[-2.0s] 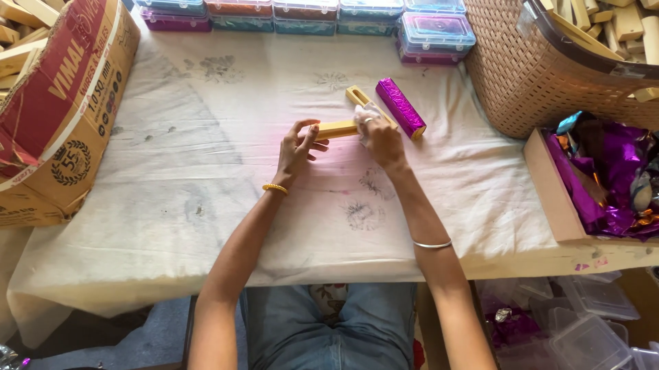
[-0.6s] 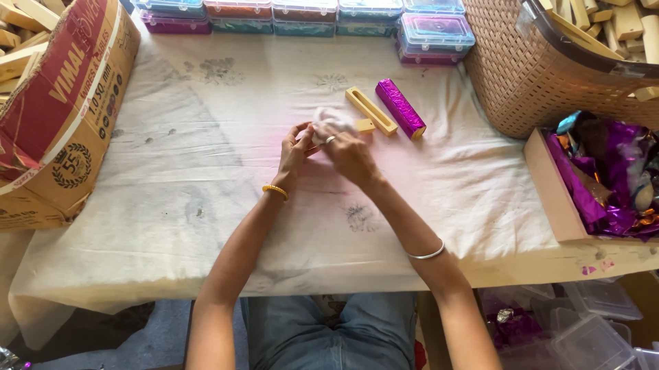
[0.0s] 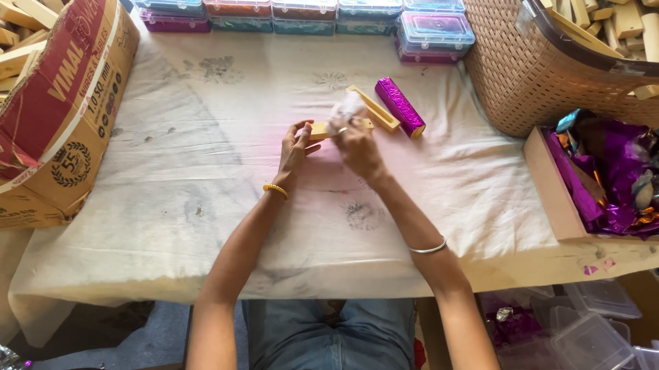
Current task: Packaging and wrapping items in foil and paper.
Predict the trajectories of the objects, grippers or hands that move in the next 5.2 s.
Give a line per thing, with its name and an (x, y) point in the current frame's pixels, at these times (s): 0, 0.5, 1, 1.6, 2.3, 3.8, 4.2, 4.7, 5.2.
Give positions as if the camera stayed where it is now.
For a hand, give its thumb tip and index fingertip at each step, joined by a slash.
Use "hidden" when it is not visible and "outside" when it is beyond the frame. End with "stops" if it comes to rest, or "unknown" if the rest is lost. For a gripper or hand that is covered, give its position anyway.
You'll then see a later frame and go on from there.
white wiping cloth: (348, 111) (368, 111) (355, 127) (354, 120) (365, 121) (333, 111) (361, 116) (358, 124) (341, 135)
left hand: (307, 124)/(312, 120) (309, 128)/(308, 120) (306, 126)/(308, 121) (308, 129)/(308, 122) (311, 130)/(307, 112) (315, 138)/(316, 113) (317, 132)/(315, 110) (318, 131)/(316, 113) (319, 132)/(314, 107)
right hand: (338, 133)/(335, 123) (356, 129)/(356, 117) (347, 132)/(345, 118) (340, 137)/(340, 117) (360, 122)/(357, 114) (324, 132)/(324, 112) (355, 126)/(352, 113) (353, 131)/(356, 116) (334, 136)/(330, 125)

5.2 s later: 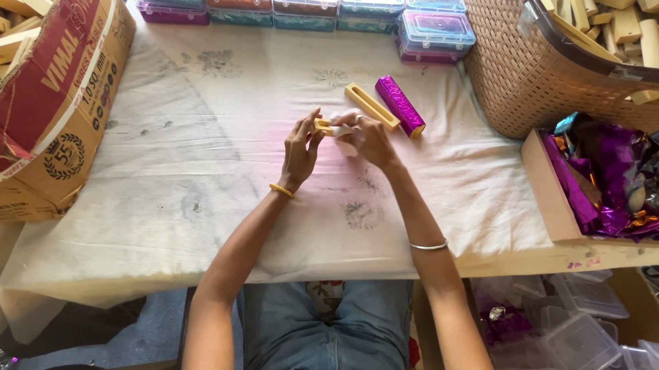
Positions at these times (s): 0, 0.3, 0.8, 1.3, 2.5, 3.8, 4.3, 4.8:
slotted wooden block: (338, 126) (342, 127) (344, 128) (340, 126) (337, 126) (338, 128) (337, 135) (323, 127)
white wiping cloth: (344, 134) (352, 123) (357, 116) (366, 111) (361, 120) (349, 119) (363, 117) (347, 101)
left hand: (322, 130)/(318, 105) (326, 136)/(322, 110) (330, 136)/(324, 110) (330, 137)/(329, 119) (317, 128)/(312, 107) (326, 135)/(320, 112) (329, 139)/(325, 120) (317, 125)/(317, 121)
right hand: (337, 134)/(333, 123) (344, 138)/(341, 127) (356, 132)/(357, 122) (362, 122)/(362, 114) (359, 125)/(364, 123) (340, 127)/(340, 117) (366, 126)/(367, 119) (331, 134)/(333, 103)

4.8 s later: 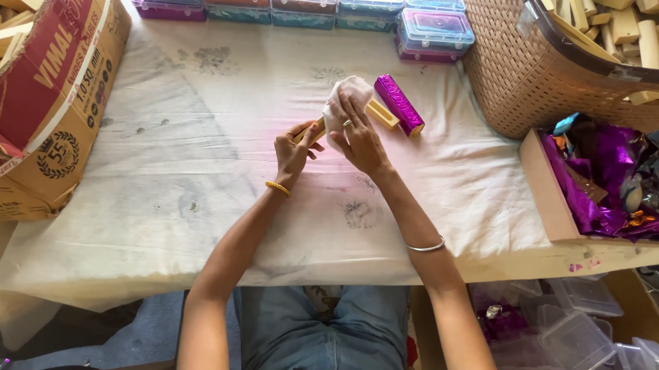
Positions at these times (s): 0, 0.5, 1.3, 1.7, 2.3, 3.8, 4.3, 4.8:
slotted wooden block: (321, 127) (348, 142) (345, 138) (330, 138) (326, 133) (336, 133) (336, 136) (336, 129)
white wiping cloth: (346, 101) (362, 121) (362, 121) (353, 127) (370, 108) hidden (331, 130) (361, 105)
left hand: (315, 125)/(315, 120) (346, 156)/(349, 136) (337, 149)/(338, 130) (323, 143)/(318, 131) (314, 138)/(310, 131) (315, 130)/(322, 109) (326, 141)/(319, 108) (313, 135)/(320, 126)
right hand: (329, 134)/(332, 103) (380, 103)/(365, 111) (373, 106)/(367, 115) (348, 118)/(351, 122) (384, 105)/(388, 104) (314, 141)/(309, 127) (321, 139)/(317, 124) (372, 105)/(372, 109)

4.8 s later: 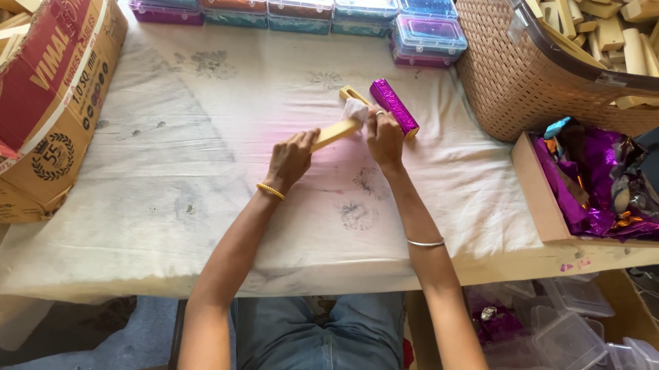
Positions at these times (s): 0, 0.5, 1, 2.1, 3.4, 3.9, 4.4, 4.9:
slotted wooden block: (332, 134) (322, 129) (325, 136) (351, 143) (337, 122) (322, 109) (338, 124) (326, 120)
white wiping cloth: (356, 110) (347, 100) (343, 115) (369, 113) (334, 136) (336, 108) (362, 108) (338, 118)
left hand: (309, 139)/(316, 130) (305, 135)/(305, 108) (309, 138)/(319, 116) (346, 166)/(343, 137) (331, 152)/(324, 153) (318, 135)/(320, 145) (336, 152)/(329, 149) (327, 148)/(314, 153)
right hand: (367, 111)/(367, 114) (348, 116)/(345, 105) (339, 127)/(342, 108) (397, 106)/(381, 124) (348, 129)/(340, 125) (323, 130)/(341, 105) (350, 114)/(367, 96) (337, 121)/(332, 117)

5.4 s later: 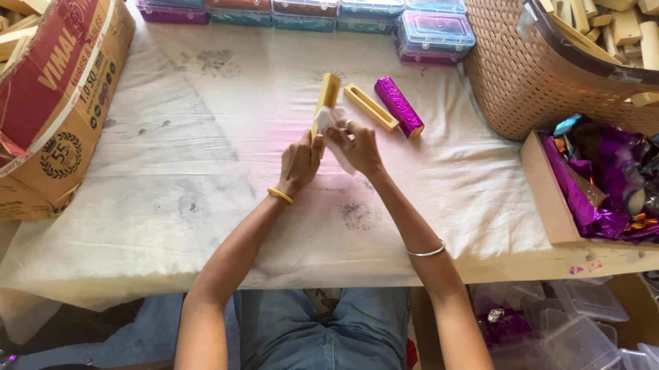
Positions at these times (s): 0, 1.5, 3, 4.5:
slotted wooden block: (325, 106) (339, 121) (338, 123) (362, 130)
white wiping cloth: (332, 128) (355, 123) (365, 116) (357, 124)
left hand: (319, 133)/(318, 142) (335, 152)/(330, 152) (329, 138)/(334, 146) (345, 149)/(345, 174)
right hand: (332, 132)/(335, 126) (353, 118)/(357, 110) (376, 103)/(376, 103) (376, 111)/(357, 112)

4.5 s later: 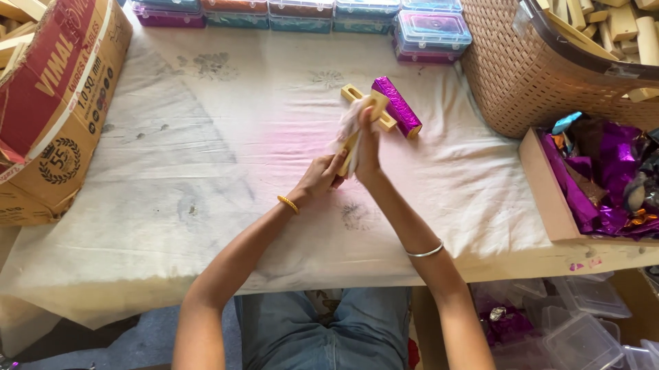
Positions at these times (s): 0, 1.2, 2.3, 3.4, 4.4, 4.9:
slotted wooden block: (358, 132) (354, 153) (322, 118) (337, 153) (350, 152) (336, 143)
white wiping cloth: (353, 125) (358, 105) (355, 113) (361, 88) (368, 116) (362, 152)
left hand: (342, 151)/(343, 176) (349, 163)/(339, 181) (314, 129)/(311, 128) (325, 148)/(344, 159) (349, 166)/(337, 167) (322, 149)/(312, 139)
right hand: (372, 113)/(354, 114) (370, 113)/(364, 102) (363, 108)/(360, 113) (351, 118)/(352, 92) (360, 117)/(363, 122) (356, 113)/(356, 128)

